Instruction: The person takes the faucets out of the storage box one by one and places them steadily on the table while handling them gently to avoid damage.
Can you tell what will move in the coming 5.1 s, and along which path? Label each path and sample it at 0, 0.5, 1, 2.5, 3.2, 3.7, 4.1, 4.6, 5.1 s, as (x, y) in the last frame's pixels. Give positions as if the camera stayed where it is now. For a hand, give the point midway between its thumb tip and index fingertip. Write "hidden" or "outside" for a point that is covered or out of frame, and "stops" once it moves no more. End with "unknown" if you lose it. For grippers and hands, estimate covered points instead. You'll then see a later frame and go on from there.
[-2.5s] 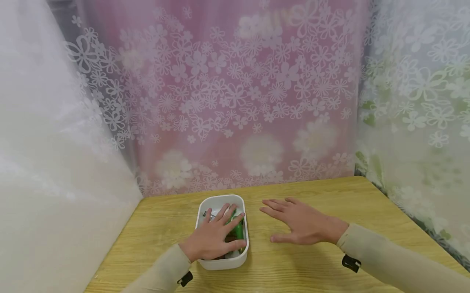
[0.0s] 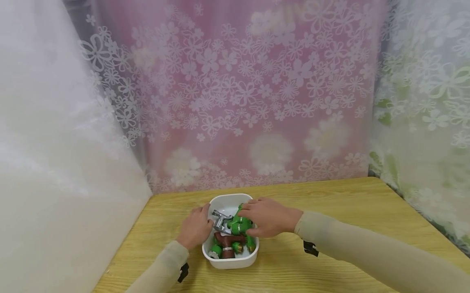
green faucet with brass spout: (245, 227) (245, 227) (242, 230) (242, 231) (244, 221) (262, 217) (270, 217) (275, 220) (275, 222)
right hand: (246, 223) (241, 228) (240, 230) (239, 228) (240, 217) (255, 213) (264, 213) (268, 217) (265, 216)

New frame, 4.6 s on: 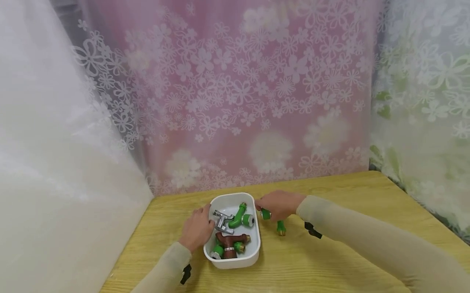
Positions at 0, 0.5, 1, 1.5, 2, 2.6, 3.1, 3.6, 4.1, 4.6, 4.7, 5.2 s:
green faucet with brass spout: (275, 218) (275, 221) (274, 221) (271, 221) (268, 220) (265, 219) (264, 219) (265, 219) (277, 214) stops
right hand: (268, 216) (266, 215) (267, 215) (269, 215) (266, 214) (265, 212) (265, 213) (265, 212) (265, 211) (245, 218) (241, 223) (230, 237)

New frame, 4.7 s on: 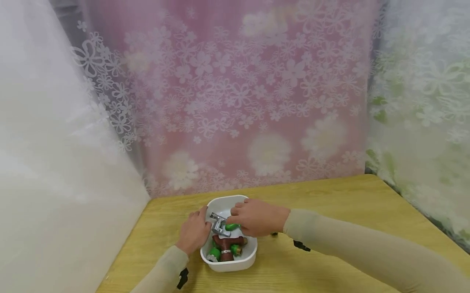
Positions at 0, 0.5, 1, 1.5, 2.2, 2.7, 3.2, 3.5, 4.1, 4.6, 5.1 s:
brown faucet with brass spout: (226, 243) (226, 243) (226, 243) (226, 248) (227, 247) (222, 239) (226, 225) (232, 220) (256, 208) (273, 204) (283, 206)
right hand: (239, 225) (228, 239) (226, 242) (226, 250) (227, 246) (227, 239) (230, 225) (237, 220) (258, 212) (276, 206) (286, 209)

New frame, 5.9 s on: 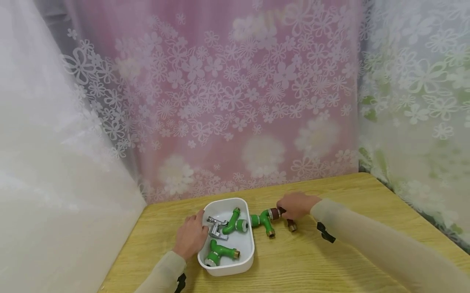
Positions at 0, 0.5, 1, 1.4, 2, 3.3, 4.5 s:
right hand: (287, 215) (286, 217) (286, 217) (286, 216) (284, 214) (250, 219) (222, 248)

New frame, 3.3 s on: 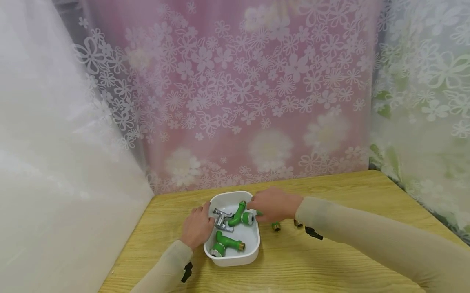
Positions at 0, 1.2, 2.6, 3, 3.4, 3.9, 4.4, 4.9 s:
green faucet with brass spout: (225, 242) (225, 242) (229, 243) (228, 235) (239, 227) (249, 220) (264, 213) (279, 207)
right hand: (257, 214) (228, 241) (232, 245) (230, 239) (241, 232) (253, 225) (265, 217) (279, 210)

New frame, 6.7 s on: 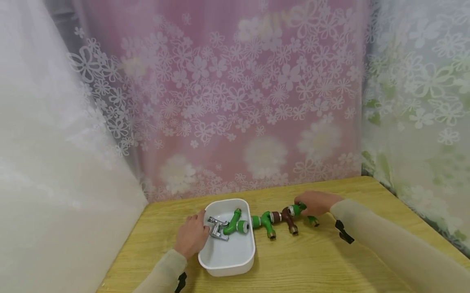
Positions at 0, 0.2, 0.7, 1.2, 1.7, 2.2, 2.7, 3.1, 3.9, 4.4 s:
right hand: (302, 212) (304, 213) (304, 214) (304, 213) (304, 212) (301, 208) (290, 207) (275, 210) (246, 215) (237, 218)

